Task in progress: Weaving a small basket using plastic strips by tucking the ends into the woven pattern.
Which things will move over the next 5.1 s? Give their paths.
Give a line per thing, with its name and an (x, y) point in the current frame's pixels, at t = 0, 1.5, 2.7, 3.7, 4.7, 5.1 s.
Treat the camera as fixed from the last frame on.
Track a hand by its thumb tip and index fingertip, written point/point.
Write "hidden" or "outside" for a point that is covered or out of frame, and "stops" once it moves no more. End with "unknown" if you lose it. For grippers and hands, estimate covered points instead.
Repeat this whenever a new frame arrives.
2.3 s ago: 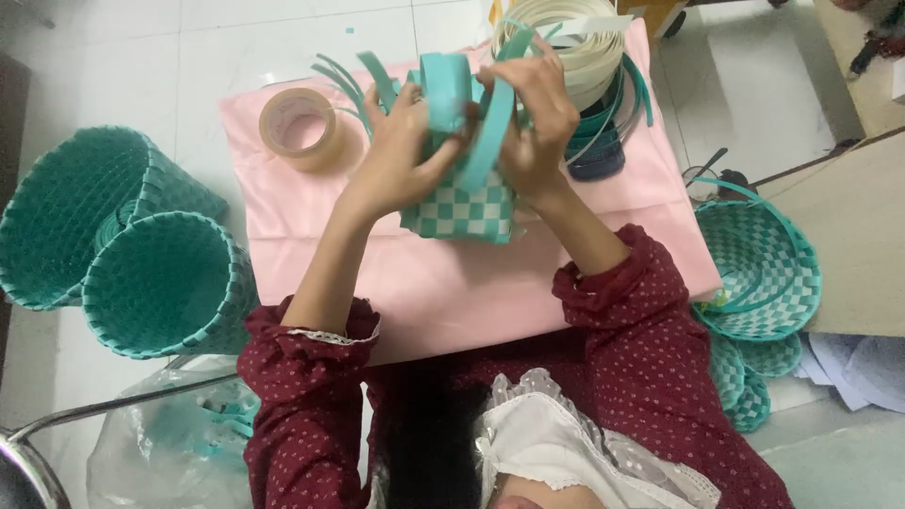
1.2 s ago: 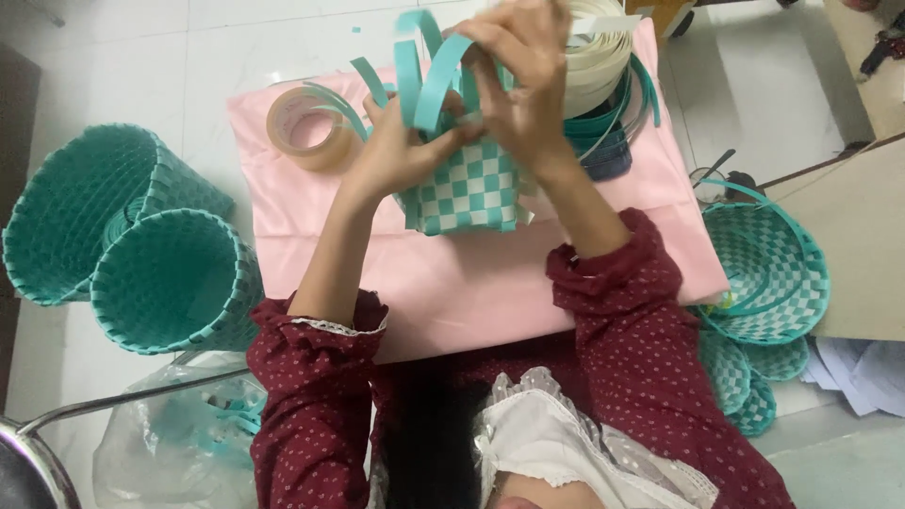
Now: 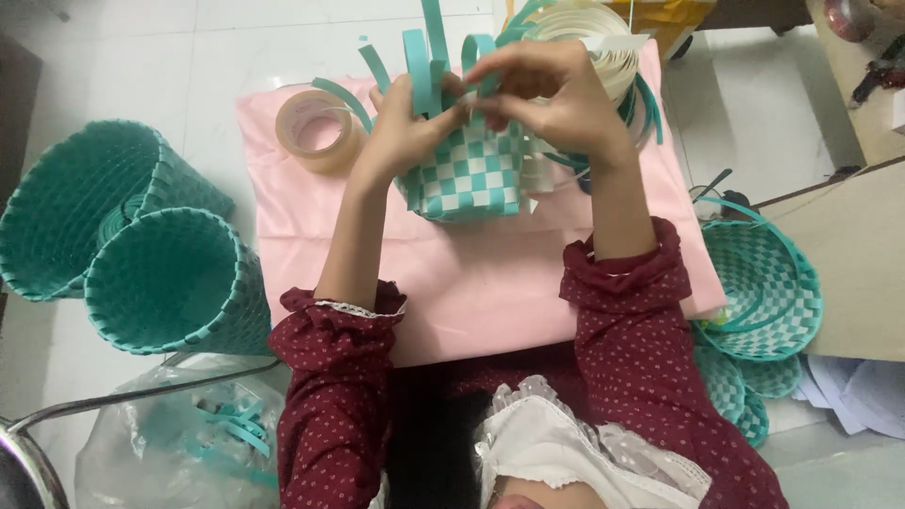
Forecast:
left hand: (472, 106)/(463, 102) (465, 102)/(466, 108) (472, 98)/(466, 116) (462, 101)/(471, 97) (457, 83)/(456, 71) (457, 90)/(467, 73)
right hand: (481, 110)/(470, 80) (491, 108)/(478, 94) (484, 119)/(473, 107) (464, 94)/(485, 93) (457, 166)/(479, 153) (459, 66)/(477, 70)

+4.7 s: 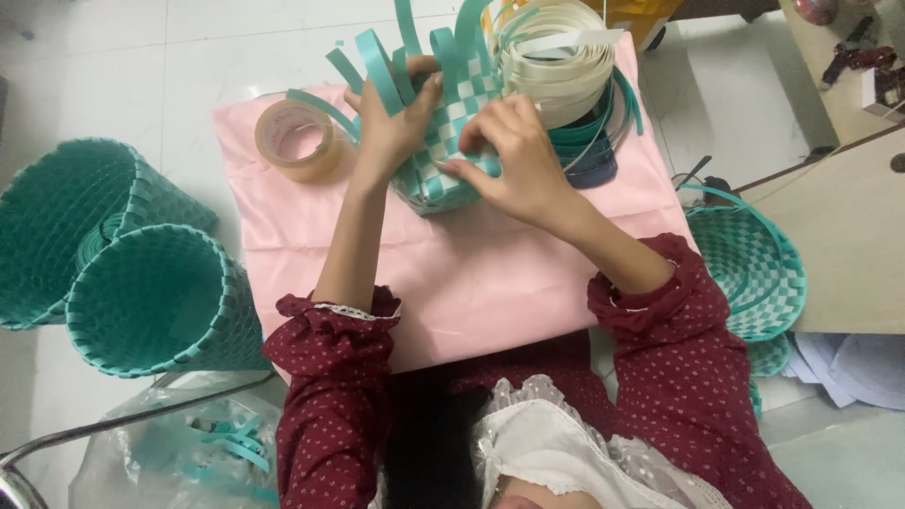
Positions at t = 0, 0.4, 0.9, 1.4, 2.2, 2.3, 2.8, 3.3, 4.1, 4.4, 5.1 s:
left hand: (441, 79)/(440, 68) (442, 86)/(451, 69) (448, 78)/(444, 64) (453, 78)/(447, 68) (447, 102)/(453, 79) (447, 105)/(456, 80) (453, 81)/(446, 98) (460, 90)/(450, 91) (446, 91)/(440, 93) (423, 87)/(418, 88) (460, 109)/(450, 91)
right hand: (444, 164)/(466, 151) (443, 62)/(462, 66) (455, 191)/(455, 96) (493, 173)/(468, 139) (472, 188)/(462, 167) (479, 187)/(469, 174) (479, 190)/(475, 185) (451, 208)/(466, 170) (450, 211)/(465, 193) (462, 200)/(491, 170) (462, 81)/(461, 69)

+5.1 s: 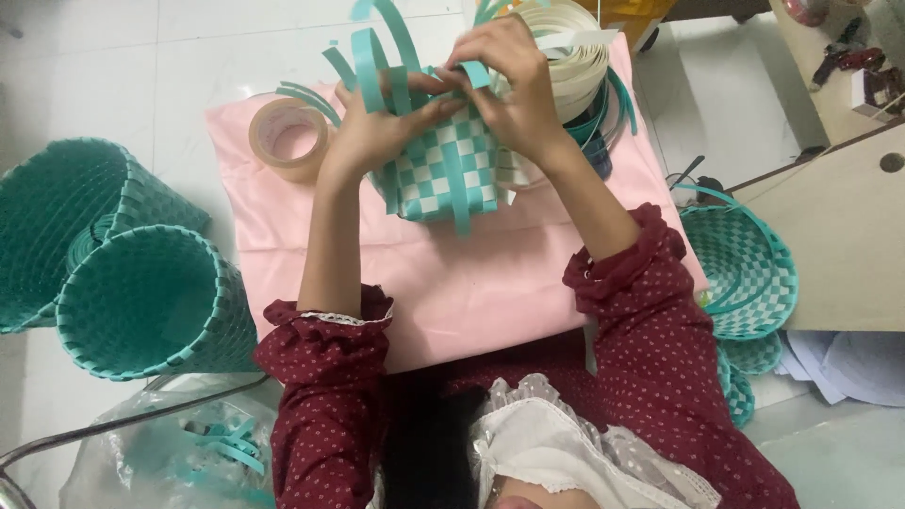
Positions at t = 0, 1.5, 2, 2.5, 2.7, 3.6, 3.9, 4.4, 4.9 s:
left hand: (453, 108)/(443, 90) (449, 116)/(436, 108) (464, 143)/(454, 132) (451, 129)/(443, 112) (457, 134)/(451, 120) (451, 127)/(440, 109) (445, 120)/(435, 108) (448, 118)/(437, 104) (452, 123)/(435, 104)
right hand: (455, 80)/(453, 67) (484, 76)/(482, 59) (473, 93)/(466, 69) (479, 86)/(477, 60) (473, 97)/(473, 91) (475, 80)/(470, 56) (531, 127)/(485, 96) (512, 162)/(497, 92) (472, 105)/(487, 80)

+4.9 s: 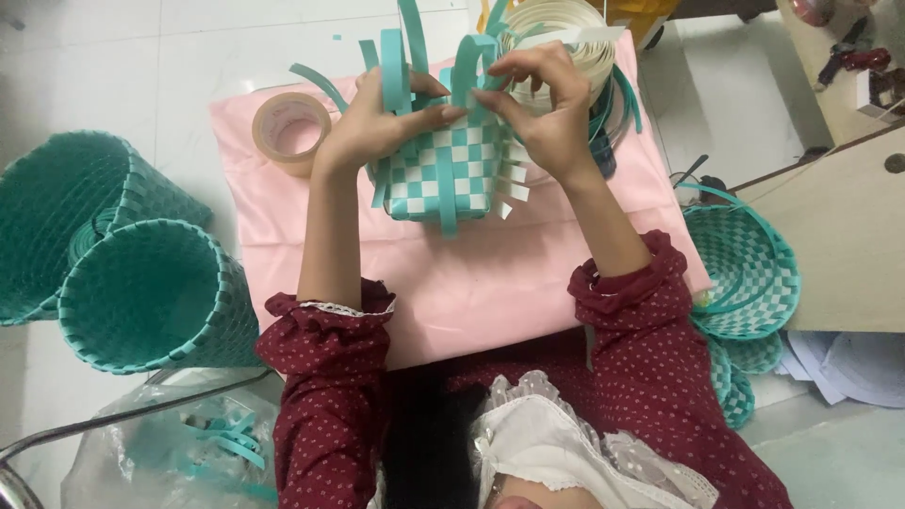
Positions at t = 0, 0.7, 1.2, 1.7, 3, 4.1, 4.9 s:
teal and white checkered basket with loose strip ends: (441, 156) (440, 155) (439, 158) (434, 157) (437, 176) stops
left hand: (456, 118)/(439, 99) (454, 115)/(441, 101) (452, 121)/(441, 107) (446, 114)/(438, 102) (441, 145)/(448, 134) (442, 149)/(442, 128) (448, 148)/(449, 136)
right hand: (476, 100)/(492, 74) (481, 110)/(501, 96) (489, 117)/(490, 104) (476, 126)/(483, 83) (474, 151)/(486, 154) (462, 137)/(484, 128) (467, 132)/(488, 124)

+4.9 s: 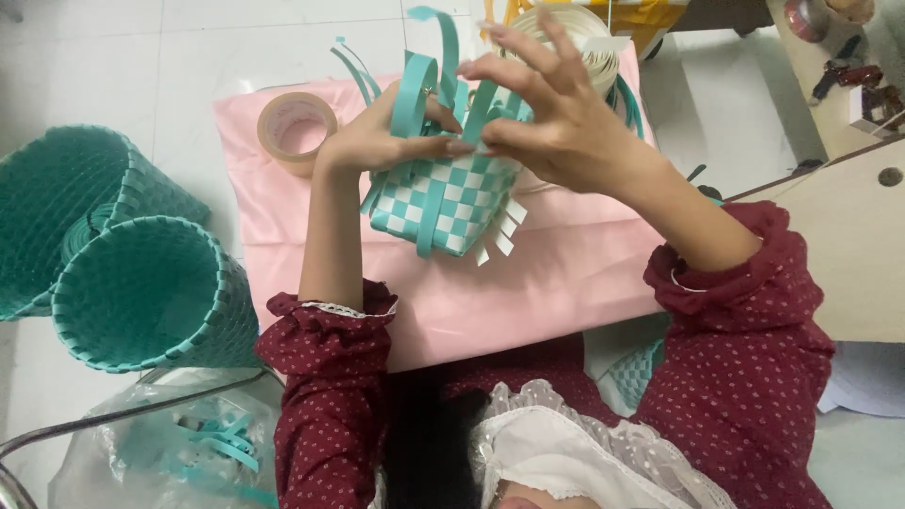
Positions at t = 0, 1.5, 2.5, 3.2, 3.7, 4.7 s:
teal and white checkered basket with loose strip ends: (445, 182) (443, 182) (441, 179) (444, 173) (419, 167) (411, 188)
left hand: (455, 154)/(456, 142) (449, 150)/(453, 138) (451, 146)/(449, 137) (458, 128)/(454, 118) (417, 107)/(412, 118) (354, 372)/(381, 313)
right hand: (474, 139)/(495, 131) (470, 227)/(435, 200) (460, 180)/(481, 172) (472, 239)/(457, 197) (464, 194)/(465, 176) (482, 187)/(489, 164)

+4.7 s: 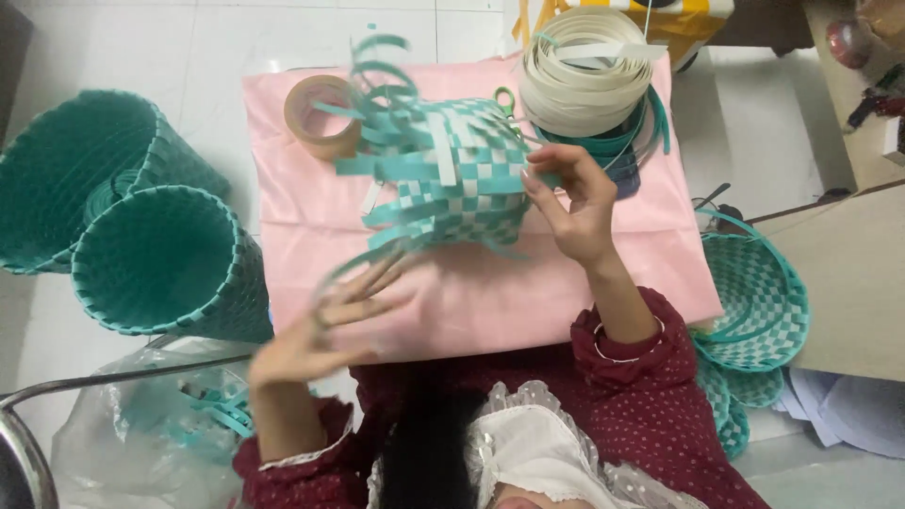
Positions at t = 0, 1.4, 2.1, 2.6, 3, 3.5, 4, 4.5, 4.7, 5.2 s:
teal and white checkered basket with loose strip ends: (452, 173) (472, 195) (480, 193) (476, 200) (476, 196) (485, 193) (479, 195) (479, 250) (467, 226) (465, 216)
left hand: (385, 350)/(415, 294) (457, 296)/(468, 279) (478, 282)/(487, 246) (473, 284)/(487, 268) (470, 299)/(481, 272) (465, 278)/(477, 270) (461, 287)/(477, 282) (422, 305)/(444, 277) (418, 295)/(442, 264) (353, 293)/(386, 265)
right hand: (523, 178)/(534, 156) (554, 223)/(582, 183) (531, 227)/(536, 235) (542, 228)/(549, 238) (528, 229)/(542, 227) (533, 228)/(560, 223) (535, 237)/(611, 194) (639, 238)/(604, 179) (624, 244)/(590, 177) (514, 270)/(580, 175)

